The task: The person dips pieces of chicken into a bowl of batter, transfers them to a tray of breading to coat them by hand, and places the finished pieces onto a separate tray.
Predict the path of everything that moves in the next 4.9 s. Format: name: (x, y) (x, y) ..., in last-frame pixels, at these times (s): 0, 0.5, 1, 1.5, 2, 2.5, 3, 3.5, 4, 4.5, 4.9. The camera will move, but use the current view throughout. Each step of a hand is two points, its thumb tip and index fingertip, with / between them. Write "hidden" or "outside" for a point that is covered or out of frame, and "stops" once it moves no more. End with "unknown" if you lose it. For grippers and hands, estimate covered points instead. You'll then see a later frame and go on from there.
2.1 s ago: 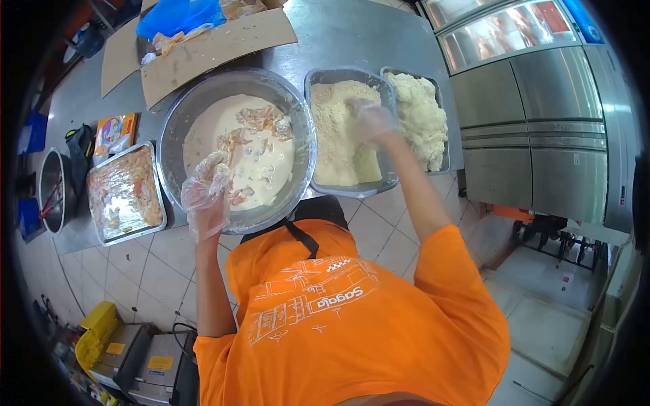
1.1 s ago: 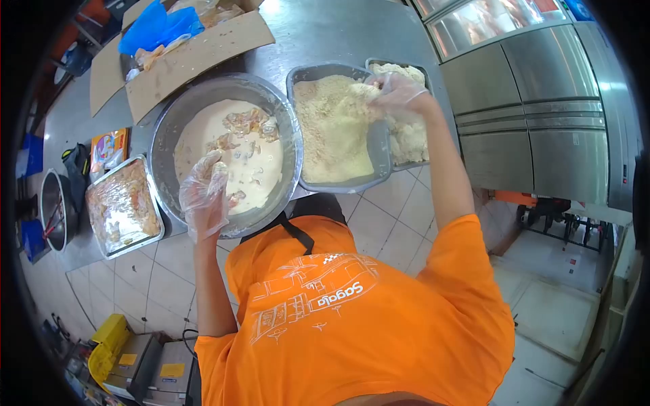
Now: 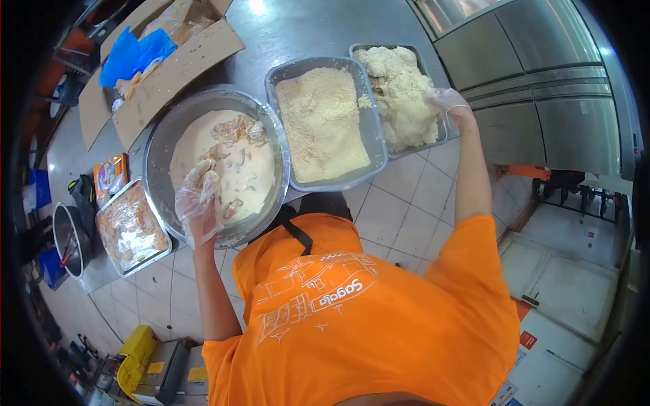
breaded chicken piece: (414, 108) (404, 96) (404, 96) (404, 96) hidden hidden hidden hidden hidden hidden hidden
coated chicken piece: hidden hidden hidden (214, 170) (215, 163) (221, 169) (215, 147) (217, 140) (209, 157) (238, 165) (238, 164)
left hand: (212, 179)/(206, 167) (204, 153)/(197, 139) (233, 131)/(232, 125) (224, 147)/(219, 143) (212, 162)/(206, 158) (214, 174)/(214, 168) (206, 158)/(209, 145) (212, 161)/(208, 156) (213, 154)/(199, 151) (243, 157)/(238, 150) (242, 158)/(238, 155)
right hand: (426, 99)/(429, 98) (433, 87)/(434, 86) (418, 102)/(420, 96) (410, 109)/(410, 101) (394, 103)/(394, 97) (387, 113)/(389, 105) (389, 118)/(390, 108) (382, 113)/(381, 105) (380, 115)/(378, 107) (384, 123)/(382, 114) (382, 120)/(380, 114)

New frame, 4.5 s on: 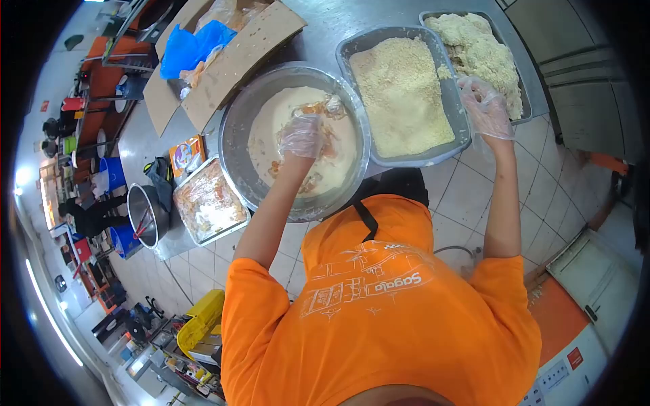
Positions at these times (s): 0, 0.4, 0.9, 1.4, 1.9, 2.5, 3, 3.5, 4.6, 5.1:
coated chicken piece: (317, 139) (316, 139) (313, 134) (323, 164) (306, 151) (309, 135) (406, 105) (397, 93) hidden hidden
left hand: (321, 132)/(316, 125) (320, 132)/(316, 130) (325, 139)/(315, 140) (324, 164)/(323, 164) (294, 157)/(293, 146) (301, 149)/(298, 135) (398, 95)/(399, 85) (362, 62)/(362, 49) (292, 140)/(284, 125) (285, 146)/(281, 129)
right hand: (465, 95)/(462, 85) (462, 92)/(460, 85) (460, 95)/(458, 87) (456, 93)/(454, 86) (393, 131)/(375, 96) (411, 102)/(409, 86) (445, 95)/(442, 79) (414, 101)/(412, 91) (395, 90)/(404, 77) (399, 144)/(415, 136)

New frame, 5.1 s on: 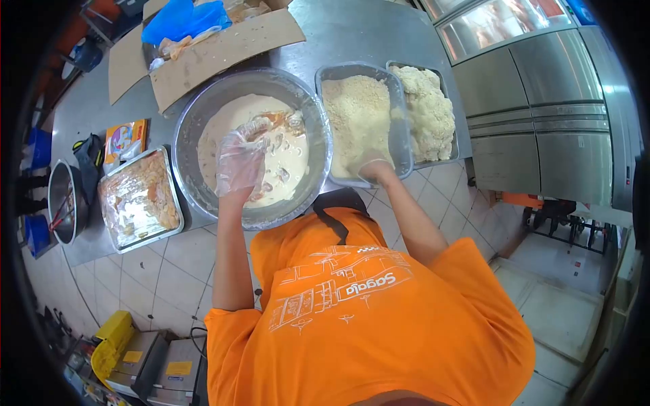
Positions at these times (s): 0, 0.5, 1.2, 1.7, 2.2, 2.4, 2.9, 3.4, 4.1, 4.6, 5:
coated chicken piece: hidden hidden hidden hidden hidden hidden (374, 101) (358, 98) (361, 110) (380, 97) (447, 87)
left hand: (263, 144)/(262, 127) (259, 149)/(257, 131) (238, 159)/(232, 145) (242, 164)/(237, 147) (239, 170)/(231, 155) (236, 170)/(228, 155) (242, 168)/(237, 148) (246, 172)/(238, 158) (240, 178)/(234, 160) (246, 172)/(240, 158) (254, 162)/(247, 150)
right hand: (349, 168)/(362, 163) (342, 124)/(352, 105) (330, 106)/(338, 81) (347, 98)/(350, 84) (330, 93)/(338, 78) (341, 83)/(345, 73) (364, 96)/(368, 97) (355, 104)/(356, 99) (367, 114)/(367, 105) (394, 102)/(394, 89) (453, 85)/(455, 81)

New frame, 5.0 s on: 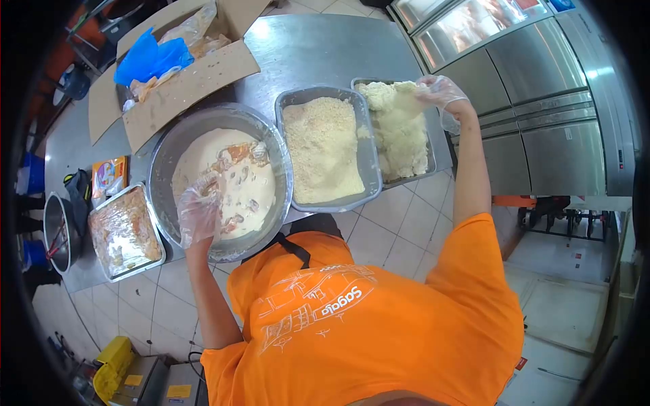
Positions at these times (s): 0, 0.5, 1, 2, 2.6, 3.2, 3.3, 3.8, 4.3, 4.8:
coated chicken piece: (408, 99) (406, 112) (400, 120) hidden hidden hidden hidden hidden hidden hidden
coated chicken piece: hidden hidden hidden hidden hidden (225, 172) (222, 173) (200, 172) (211, 162) (223, 152)
left hand: (216, 199)/(210, 187) (230, 186)/(220, 172) (251, 162)/(250, 153) (254, 178)/(253, 177) (249, 179)/(252, 175) (218, 184)/(213, 174) (211, 184)/(208, 174) (190, 170)/(186, 161) (227, 158)/(224, 154) (224, 143)/(215, 142)
right hand: (416, 97)/(419, 92) (415, 104)/(416, 105) (419, 103)/(425, 102) (383, 126)/(387, 122) (396, 142)/(398, 145) (375, 136)/(378, 132) (374, 135)/(377, 132) (379, 143)/(382, 139) (376, 147)/(380, 140) (379, 151)/(385, 146)

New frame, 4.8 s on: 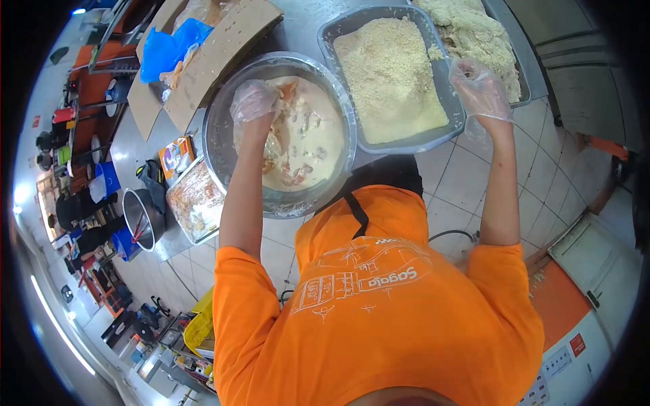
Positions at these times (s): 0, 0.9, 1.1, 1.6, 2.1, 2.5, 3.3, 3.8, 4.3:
coated chicken piece: (276, 104) (310, 125) (298, 121) (273, 129) (265, 126) (268, 121) (369, 65) (388, 70) (388, 78)
left hand: (274, 94)/(265, 96) (304, 133)/(301, 132) (279, 135)/(276, 129) (255, 144)/(258, 137) (245, 153)/(241, 139) (247, 151)/(233, 131) (361, 71)/(374, 55) (375, 31)/(375, 27) (308, 84)/(303, 62)
right hand: (455, 76)/(462, 68) (444, 69)/(448, 64) (430, 62)/(434, 55) (384, 110)/(360, 69) (384, 80)/(377, 67) (358, 90)/(342, 53) (447, 47)/(445, 23) (452, 56)/(447, 41) (419, 101)/(414, 88)

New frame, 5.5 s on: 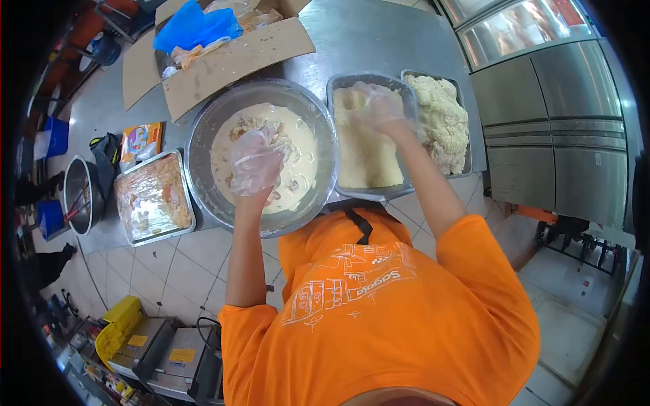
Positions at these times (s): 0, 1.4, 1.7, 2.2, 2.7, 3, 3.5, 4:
coated chicken piece: hidden hidden hidden hidden (382, 111) (368, 130) (377, 113) hidden
left hand: (280, 149)/(275, 130) (270, 159)/(266, 145) (263, 164)/(260, 146) (249, 164)/(243, 150) (257, 167)/(253, 154) (267, 165)/(263, 151) (262, 164)/(258, 152) (267, 158)/(262, 147)
right hand: (349, 110)/(361, 88) (348, 124)/(360, 98) (344, 119)/(356, 92) (348, 115)/(363, 90) (376, 117)/(378, 100) (365, 146)/(363, 120) (383, 127)/(383, 100) (372, 177)/(384, 152)

